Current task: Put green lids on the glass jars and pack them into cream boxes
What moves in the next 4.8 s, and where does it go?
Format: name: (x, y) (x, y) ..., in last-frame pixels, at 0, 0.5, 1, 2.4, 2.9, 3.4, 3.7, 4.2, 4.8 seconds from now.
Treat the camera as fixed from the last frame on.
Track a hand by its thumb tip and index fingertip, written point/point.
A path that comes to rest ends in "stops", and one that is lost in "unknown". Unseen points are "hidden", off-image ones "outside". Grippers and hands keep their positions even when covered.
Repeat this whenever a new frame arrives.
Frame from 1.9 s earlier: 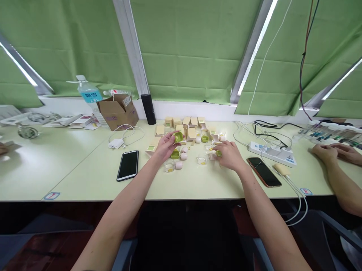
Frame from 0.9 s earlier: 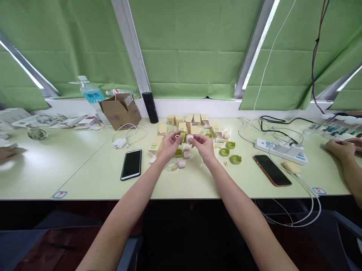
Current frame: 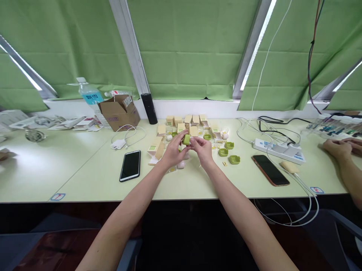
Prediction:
green lid: (187, 139) (183, 139) (183, 140) (183, 142) (184, 142) (180, 135) (180, 135) (182, 135) (189, 143)
pale pink cylindrical insert: (192, 140) (187, 140) (185, 144) (185, 145) (186, 145) (184, 137) (185, 136) (186, 137) (192, 146)
clear glass jar: (204, 160) (204, 160) (204, 160) (204, 160) (204, 160) (204, 160) (203, 158) (197, 142) (194, 147)
left hand: (189, 146)/(189, 133) (186, 145)/(186, 132) (189, 142)/(191, 137) (189, 144)/(192, 138) (189, 147)/(192, 139) (182, 141)/(184, 131) (183, 141)/(181, 129) (185, 142)/(183, 131) (190, 149)/(192, 138)
right hand: (190, 138)/(189, 140) (187, 141)/(183, 141) (188, 146)/(184, 140) (189, 148)/(184, 139) (190, 147)/(185, 138) (202, 155)/(200, 143) (205, 161)/(203, 153) (196, 142)/(198, 134) (195, 144)/(195, 139)

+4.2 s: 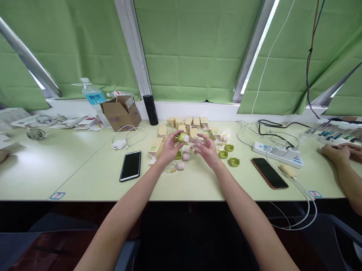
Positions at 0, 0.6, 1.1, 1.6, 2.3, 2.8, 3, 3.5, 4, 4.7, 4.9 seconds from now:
green lid: (182, 137) (190, 145) (190, 148) (195, 143) (192, 144) (193, 146) (197, 149) (200, 159) stops
pale pink cylindrical insert: (186, 139) (192, 148) hidden hidden hidden hidden hidden hidden hidden hidden hidden
clear glass jar: (197, 144) (194, 149) (192, 152) (195, 148) (192, 149) (193, 150) (196, 154) (200, 163) stops
cream box: (188, 121) (188, 121) (188, 121) (188, 121) (188, 121) (188, 121) (188, 121) (188, 121) (189, 122) (204, 116) (203, 132)
left hand: (185, 143)/(183, 132) (190, 151)/(192, 140) (189, 154)/(194, 144) (187, 147)/(188, 135) (191, 149)/(190, 142) (189, 151)/(190, 144) (188, 148)/(189, 141) (184, 140)/(186, 135) (188, 138)/(188, 134) (189, 130)/(192, 125) (187, 137)/(190, 128)
right hand: (196, 144)/(198, 136) (196, 146)/(195, 141) (194, 149)/(193, 142) (197, 146)/(197, 136) (193, 146)/(194, 142) (191, 150)/(195, 146) (195, 155)/(200, 150) (205, 165)/(205, 158) (209, 165)/(207, 159) (213, 156)/(213, 150) (204, 141)/(211, 131)

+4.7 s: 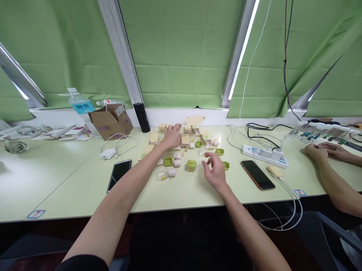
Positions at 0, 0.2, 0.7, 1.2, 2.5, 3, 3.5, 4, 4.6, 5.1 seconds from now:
cream box: (193, 122) (191, 138) (189, 128) (179, 139) (178, 141) (175, 140) (172, 141) (173, 141) (174, 142) (171, 142)
left hand: (180, 136)/(184, 131) (178, 143)/(181, 134) (175, 159)/(185, 148) (176, 155)/(178, 145) (178, 161)/(179, 142) (177, 156)/(175, 141) (173, 152)/(173, 143) (174, 152)/(173, 144) (176, 152)/(174, 147) (177, 154)/(171, 140)
right hand: (203, 161)/(204, 155) (194, 147)/(201, 137) (190, 134)/(195, 126) (182, 151)/(186, 144) (182, 150)/(183, 141) (181, 152)/(181, 141) (178, 156)/(178, 144) (177, 156)/(179, 144) (179, 151)/(179, 145) (179, 155)/(175, 143)

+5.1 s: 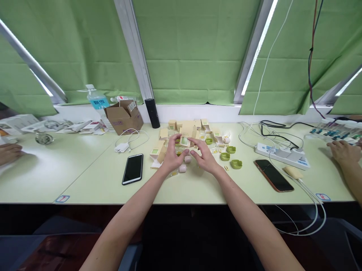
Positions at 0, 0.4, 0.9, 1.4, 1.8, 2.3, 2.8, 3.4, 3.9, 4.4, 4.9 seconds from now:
green lid: hidden hidden (204, 158) (219, 142) (218, 142) (216, 144) (204, 150) (204, 153) (201, 157) stops
clear glass jar: hidden hidden (203, 162) (214, 144) (214, 142) (211, 144) (200, 151) (199, 154) hidden hidden hidden
cream box: (186, 136) (182, 138) (187, 144) (202, 157) (202, 157) (201, 158) (201, 162) stops
left hand: (188, 150)/(182, 136) (184, 145)/(173, 132) (187, 152)/(185, 137) (192, 157)/(205, 146) (204, 157)/(201, 145) (195, 155)/(200, 152) (198, 156)/(205, 155) (193, 159)/(203, 146) (194, 158)/(203, 144) (193, 157)/(201, 145) (197, 154)/(196, 148)
right hand: (190, 151)/(186, 139) (193, 154)/(185, 141) (203, 163)/(203, 156) (216, 145)/(218, 137) (216, 146)/(219, 136) (214, 150)/(220, 143) (203, 156)/(209, 150) (203, 158)/(203, 153) (204, 155)/(202, 157) (211, 148)/(209, 147) (204, 154)/(206, 146)

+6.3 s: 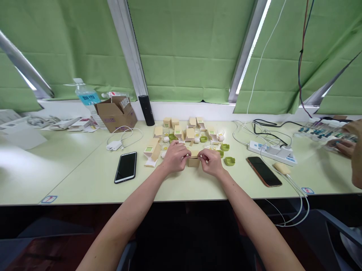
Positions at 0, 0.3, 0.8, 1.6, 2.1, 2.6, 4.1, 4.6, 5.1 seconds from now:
cream box: (193, 160) (193, 160) (194, 160) (194, 159) (196, 157) (195, 155) (184, 122) stops
left hand: (188, 157)/(189, 159) (187, 157)/(188, 159) (187, 157)/(188, 160) (184, 156)/(192, 150) (185, 159)/(195, 152) (185, 156)/(193, 145) (184, 121)/(184, 118) (176, 127)/(175, 126) (173, 133)/(175, 131)
right hand: (200, 158)/(199, 160) (200, 159)/(199, 160) (200, 159)/(198, 160) (199, 157)/(200, 163) (202, 151)/(201, 152) (195, 159)/(197, 148) (206, 167)/(200, 159) (205, 168)/(199, 160) (206, 166)/(201, 165)

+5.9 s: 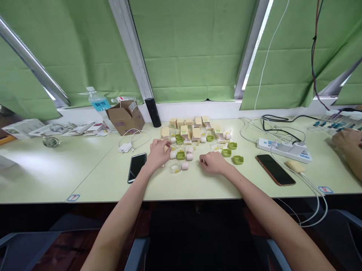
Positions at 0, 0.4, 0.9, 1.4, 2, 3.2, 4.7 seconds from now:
green lid: (238, 160) (238, 160) (238, 160) (238, 160) (223, 148) (188, 141) (193, 149)
small gold pin: hidden hidden hidden (211, 158) (210, 159) (201, 143) (197, 148)
left hand: (170, 148)/(172, 146) (174, 144)/(177, 142) (176, 145)/(179, 144) (175, 145)/(178, 144) (185, 145)/(187, 141) (191, 142)/(189, 135) (192, 140)/(191, 153)
right hand: (202, 163)/(204, 165) (210, 142)/(208, 145) (235, 167)/(232, 168) (218, 160)/(214, 160) (221, 153)/(219, 156) (202, 141)/(205, 143) (199, 149)/(195, 149)

